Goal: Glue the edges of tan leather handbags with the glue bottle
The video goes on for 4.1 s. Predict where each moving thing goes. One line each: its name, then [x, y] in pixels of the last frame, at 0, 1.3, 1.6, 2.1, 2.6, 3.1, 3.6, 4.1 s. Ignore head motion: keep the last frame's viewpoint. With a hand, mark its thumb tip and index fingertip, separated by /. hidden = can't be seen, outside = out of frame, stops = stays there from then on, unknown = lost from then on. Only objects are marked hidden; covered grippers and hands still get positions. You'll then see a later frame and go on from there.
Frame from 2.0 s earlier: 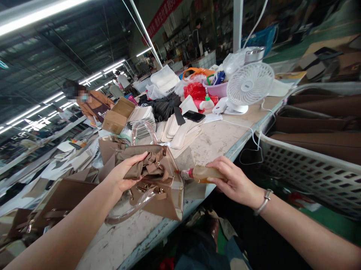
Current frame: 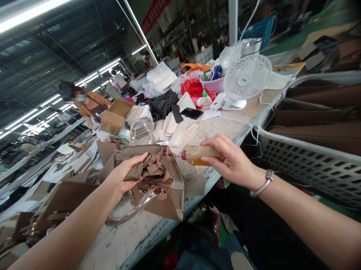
tan leather handbag: [155, 181] [155, 180] [155, 181] [151, 185] [106, 198] [152, 216] [155, 212] [142, 212]
amber glue bottle with red nozzle: [200, 155] [201, 153] [206, 168] [215, 188] [251, 167] [216, 147] stops
left hand: [149, 158]/[151, 156] [149, 158]/[152, 155] [151, 158]/[156, 155] [148, 162]/[151, 160] [112, 226]/[107, 218] outside/[146, 243] [155, 254]/[159, 242] [176, 250]/[178, 223]
right hand: [205, 159]/[201, 149] [205, 158]/[204, 149] [210, 169]/[208, 161] [218, 188]/[216, 180] [258, 172]/[248, 171] [213, 146]/[217, 149] [213, 185]/[214, 180] [149, 232]/[162, 216]

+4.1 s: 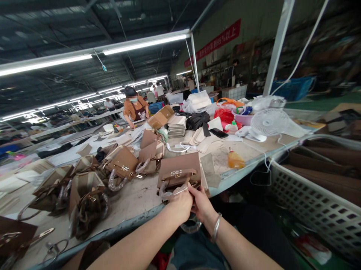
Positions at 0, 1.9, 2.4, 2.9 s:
tan leather handbag: [180, 175] [188, 174] [188, 174] [186, 170]
left hand: [196, 205]/[199, 193] [195, 190]/[195, 184] [198, 187]/[198, 183] [191, 184]/[190, 183]
right hand: [187, 184]/[191, 184] [203, 188]/[208, 175] [205, 193]/[201, 189] [234, 170]/[234, 170]

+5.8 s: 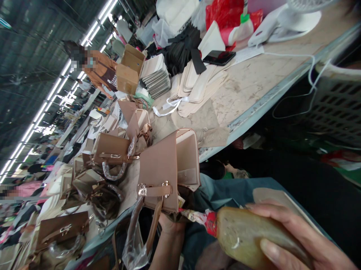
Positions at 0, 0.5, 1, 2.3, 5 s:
amber glue bottle with red nozzle: hidden [245, 230] hidden [253, 195] [240, 170]

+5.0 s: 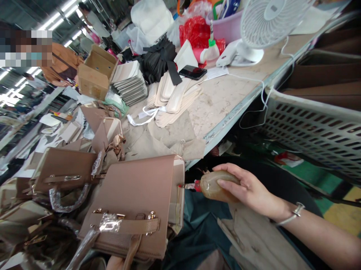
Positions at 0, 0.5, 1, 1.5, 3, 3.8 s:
tan leather handbag: hidden hidden [125, 196] [137, 157] [130, 158] [133, 153]
amber glue bottle with red nozzle: [217, 186] [215, 174] [209, 175] [206, 176] [205, 172] [208, 168]
right hand: [220, 182]/[214, 173] [218, 169]/[214, 161] [212, 172]/[206, 163] [216, 180]/[206, 169] [218, 176]/[206, 169] [216, 169]/[208, 159]

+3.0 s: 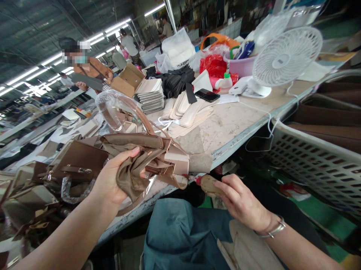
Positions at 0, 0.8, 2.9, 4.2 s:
tan leather handbag: [149, 160] [153, 156] [117, 189] [139, 180]
amber glue bottle with red nozzle: [211, 186] [215, 182] [130, 239] [251, 181]
left hand: [138, 153]/[139, 153] [144, 147]/[144, 146] [104, 196]/[92, 198] [108, 176]/[114, 166]
right hand: [223, 191]/[213, 183] [222, 184]/[215, 174] [137, 224]/[137, 195] [281, 175]/[248, 155]

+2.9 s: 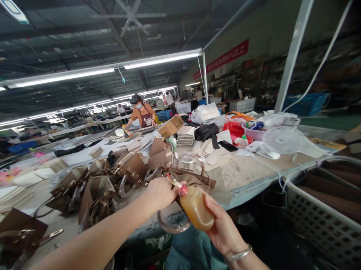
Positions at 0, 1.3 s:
amber glue bottle with red nozzle: [196, 207] [259, 200]
left hand: [180, 185]/[173, 185] [177, 177]/[177, 173]
right hand: [205, 196]/[197, 189] [272, 195]/[257, 187]

